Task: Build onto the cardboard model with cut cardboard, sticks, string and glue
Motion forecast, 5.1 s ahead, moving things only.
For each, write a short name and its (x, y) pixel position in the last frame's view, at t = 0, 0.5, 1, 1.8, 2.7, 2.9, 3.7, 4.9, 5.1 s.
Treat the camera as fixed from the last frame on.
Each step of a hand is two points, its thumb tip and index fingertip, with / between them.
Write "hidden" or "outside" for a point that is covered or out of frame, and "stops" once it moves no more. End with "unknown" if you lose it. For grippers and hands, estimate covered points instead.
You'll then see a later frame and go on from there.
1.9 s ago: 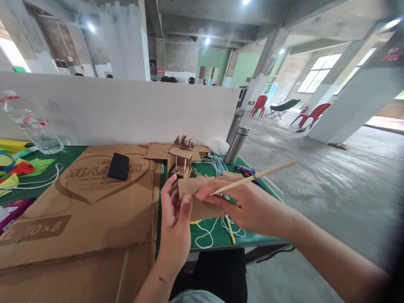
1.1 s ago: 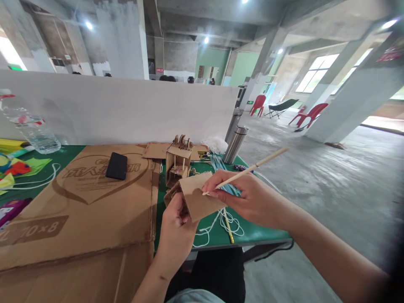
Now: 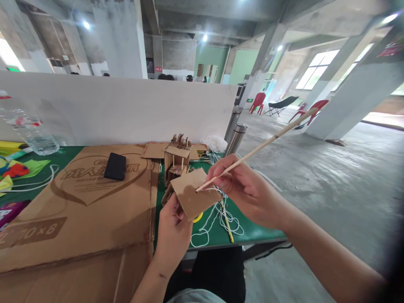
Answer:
long wooden stick: (255, 151) (256, 157) (246, 160) (256, 154) (261, 152) (260, 153) (240, 162) (246, 158) (239, 161)
white string: (209, 190) (208, 191) (202, 191) (207, 191) (208, 192) (207, 191) (203, 194) (201, 192) (200, 193)
right hand: (217, 178)/(215, 179) (214, 184)/(213, 190) (210, 187)/(207, 192) (215, 183)/(213, 187) (216, 182)/(215, 184) (215, 184)/(214, 187) (210, 188)/(207, 193) (209, 188)/(207, 193) (206, 188)/(204, 194)

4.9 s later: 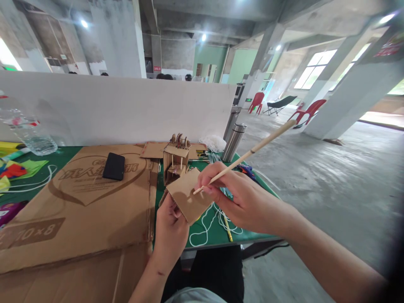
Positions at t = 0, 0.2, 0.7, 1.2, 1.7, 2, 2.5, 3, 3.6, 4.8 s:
long wooden stick: (244, 157) (238, 161) (246, 145) (246, 151) (230, 160) (250, 149) (246, 152) (248, 146) (243, 145) (235, 151)
left hand: (204, 205)/(195, 186) (204, 204)/(196, 187) (205, 204)/(197, 187) (205, 203)/(197, 189) (202, 206)/(194, 189) (198, 207)/(194, 188) (197, 205)/(196, 198) (195, 205)/(191, 190) (189, 205)/(188, 193) (200, 203)/(191, 192)
right hand: (208, 188)/(205, 193) (205, 188)/(202, 194) (212, 180)/(213, 181) (208, 186)/(208, 188) (203, 187)/(201, 192) (209, 184)/(209, 186) (207, 186)/(207, 189) (210, 179)/(211, 181) (208, 177)/(210, 177) (203, 183)/(204, 184)

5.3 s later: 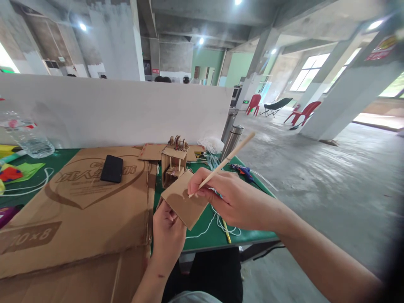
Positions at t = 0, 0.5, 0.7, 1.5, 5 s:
cardboard model with square top panel: (185, 199) (186, 200) (185, 199) (181, 200) (172, 198)
long wooden stick: (222, 166) (237, 150) (234, 152) (231, 155) (213, 191)
left hand: (195, 206)/(191, 197) (195, 206)/(195, 201) (192, 206)/(198, 210) (192, 202)/(187, 197) unknown
right hand: (201, 190)/(196, 197) (207, 180)/(204, 183) (205, 183)/(202, 188) (203, 183)/(200, 188) (212, 183)/(212, 180)

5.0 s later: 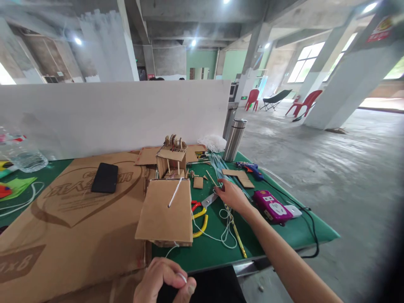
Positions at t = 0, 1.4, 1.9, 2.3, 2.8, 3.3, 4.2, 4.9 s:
white string: hidden (167, 192) (171, 192) (173, 192) (178, 192) (176, 193) (170, 189) (172, 191)
right hand: (217, 185)/(216, 181) (200, 285)/(208, 286) (201, 289)/(205, 290) (199, 266)/(200, 281) (222, 232)/(218, 243) (203, 191)/(192, 177) (196, 188)/(201, 191) (198, 198)/(189, 171)

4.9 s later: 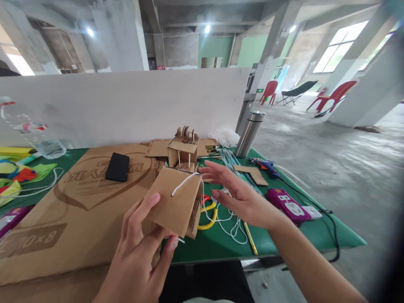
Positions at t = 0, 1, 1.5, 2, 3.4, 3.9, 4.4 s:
white string: (184, 182) (187, 185) (186, 188) (190, 181) (188, 184) (187, 187) (177, 164)
blue hot glue gun: (264, 166) (264, 166) (264, 166) (264, 166) (265, 163) (322, 176) (250, 234)
left hand: (165, 235)/(174, 232) (160, 230)/(173, 228) (159, 229)/(172, 230) (154, 235)/(162, 231) (162, 224)/(164, 238) (159, 225)/(161, 240) (174, 211)/(178, 216)
right hand: (212, 191)/(203, 163) (211, 176)/(215, 183) (204, 205)/(195, 178) (205, 191)/(187, 182) (264, 161)/(266, 161) (291, 181)/(294, 186) (226, 244)/(232, 248)

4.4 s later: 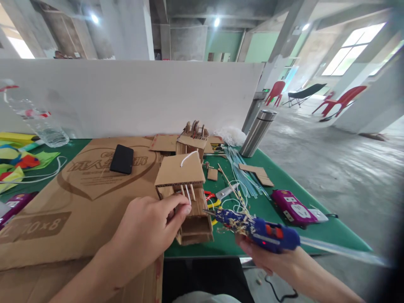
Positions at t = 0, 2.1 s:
white string: (188, 157) (185, 196)
blue hot glue gun: (262, 233) (240, 198)
left hand: (185, 205)/(187, 211) (178, 217)/(185, 222)
right hand: (236, 241)/(240, 246) (233, 217)/(250, 219)

